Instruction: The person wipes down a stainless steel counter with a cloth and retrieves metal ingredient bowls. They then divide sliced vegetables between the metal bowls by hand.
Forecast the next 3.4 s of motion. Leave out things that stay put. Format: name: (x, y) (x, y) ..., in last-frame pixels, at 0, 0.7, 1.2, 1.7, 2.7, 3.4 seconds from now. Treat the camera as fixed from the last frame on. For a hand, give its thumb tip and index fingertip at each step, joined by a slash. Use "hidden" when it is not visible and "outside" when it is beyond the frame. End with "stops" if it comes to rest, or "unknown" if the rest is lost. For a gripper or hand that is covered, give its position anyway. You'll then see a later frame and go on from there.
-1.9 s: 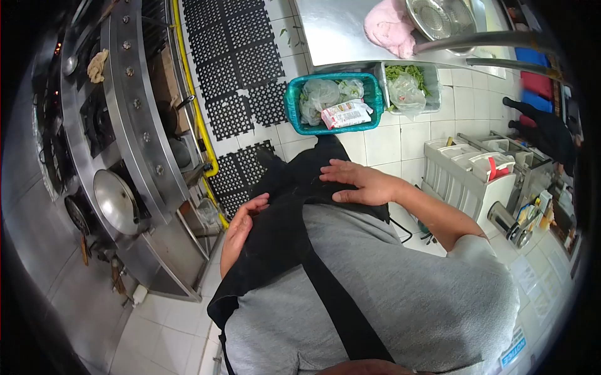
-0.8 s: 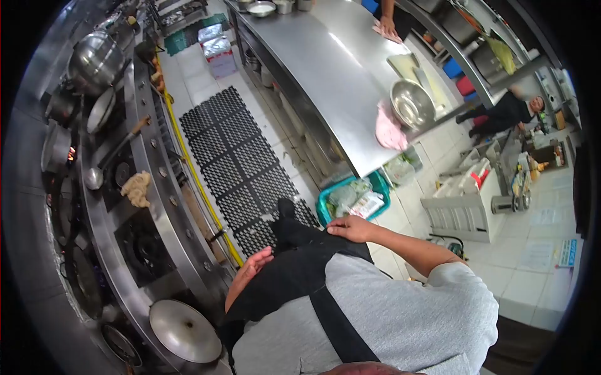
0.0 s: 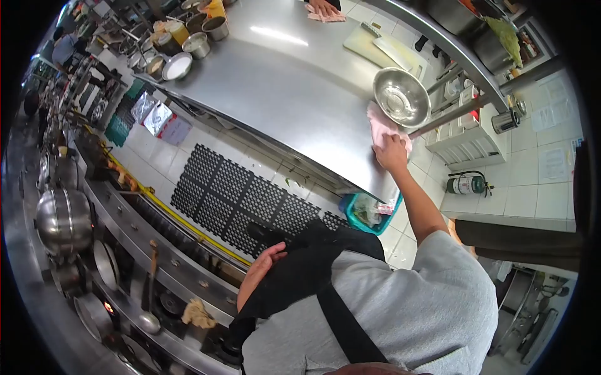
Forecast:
pink cloth: (382, 126) (239, 78) (216, 57) (229, 100) (385, 144) (385, 119)
left hand: (267, 254)/(283, 246) (176, 180)/(193, 184) (156, 142)/(170, 147) (183, 143)/(195, 149) (262, 168)/(270, 172) (265, 138)/(274, 143)
right hand: (376, 146)/(385, 132) (231, 86)/(234, 73) (203, 61)/(207, 53) (218, 113)/(222, 96) (380, 123)/(400, 134) (365, 116)/(378, 109)

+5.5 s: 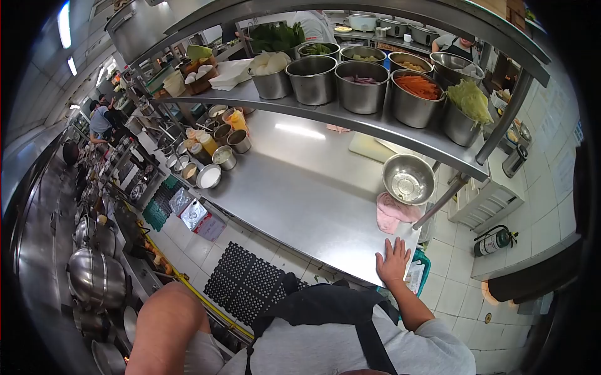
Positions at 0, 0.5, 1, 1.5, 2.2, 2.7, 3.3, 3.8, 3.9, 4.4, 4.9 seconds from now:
steel container of chopped green herbs: (313, 80) (313, 80) (313, 80) (313, 80) (320, 79) (323, 58) (314, 139) (340, 172) (346, 193) (363, 246) (367, 249)

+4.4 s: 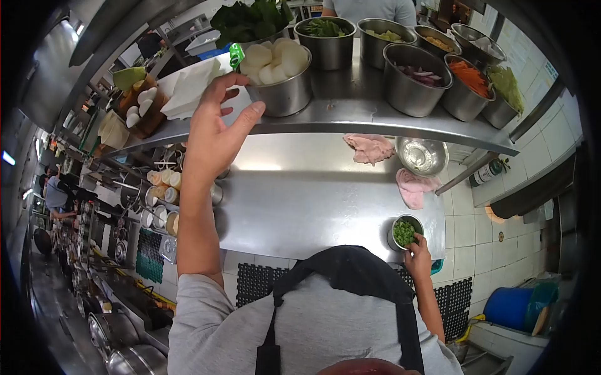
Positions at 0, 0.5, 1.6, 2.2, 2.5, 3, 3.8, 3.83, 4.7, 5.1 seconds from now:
pink cloth: (414, 187) (414, 187) (414, 187) (414, 187) (414, 187) (414, 187) (406, 182) (405, 182) (391, 60) (240, 123)
steel container of white radish slices: (278, 78) (278, 78) (278, 78) (291, 68) (289, 37) (288, 55) (290, 226) (292, 228) stops
left hand: (258, 106)/(242, 78) (270, 96)/(243, 64) (301, 88)/(271, 24) (304, 76)/(309, 36) (311, 41)/outside (296, 53)/(306, 12) (293, 243)/(297, 208) (294, 245)/(298, 211) (240, 114)/(241, 102) (226, 85)/(237, 90)
right hand: (408, 252)/(408, 248) (408, 253)/(408, 249) (407, 252)/(410, 248) (405, 252)/(409, 248) (405, 252)/(409, 248) (406, 253)/(409, 243) (407, 192)/(411, 182) (406, 192)/(409, 183) (465, 53)/(442, 4) (255, 114)/(265, 82)

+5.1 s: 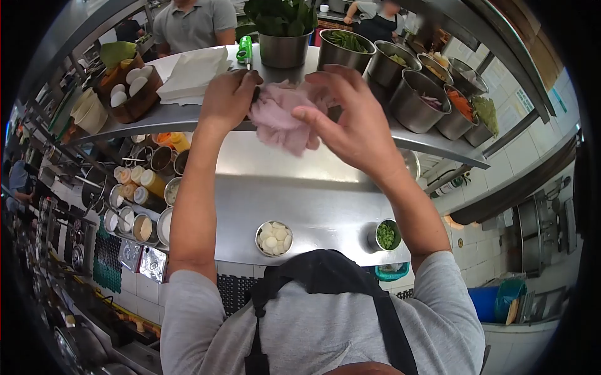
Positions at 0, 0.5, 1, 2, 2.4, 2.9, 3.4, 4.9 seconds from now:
pink cloth: (285, 114) (313, 106) (328, 93) (389, 165) (345, 118) (389, 150) (334, 197) (355, 228)
left hand: (252, 74)/(256, 82) (250, 70)/(255, 80) (246, 76)/(253, 83) (250, 77)/(255, 83) (250, 77)/(254, 82) (248, 77)/(251, 82) (248, 76)/(251, 76) (239, 247)/(244, 242)
right hand: (304, 108)/(318, 79) (292, 121)/(300, 109) (287, 108)/(295, 93) (386, 153)/(397, 142) (334, 132)/(344, 117) (385, 165)/(392, 148) (328, 208)/(333, 196) (272, 259)/(255, 237)

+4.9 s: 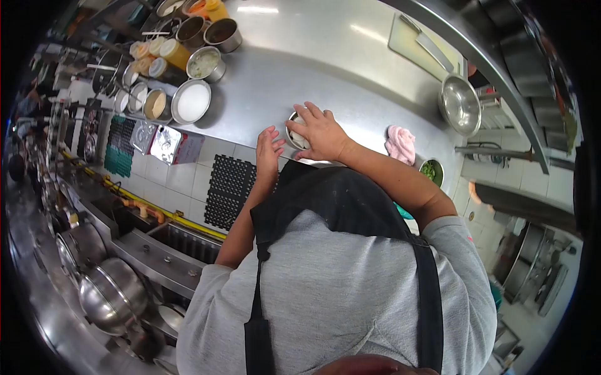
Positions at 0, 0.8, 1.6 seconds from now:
steel container of white radish slices: (302, 130) (434, 105) hidden
left hand: (266, 132)/(272, 127) (296, 127)/(303, 132) (332, 126)/(333, 134)
right hand: (302, 155)/(289, 124) (428, 132)/(423, 64) unknown

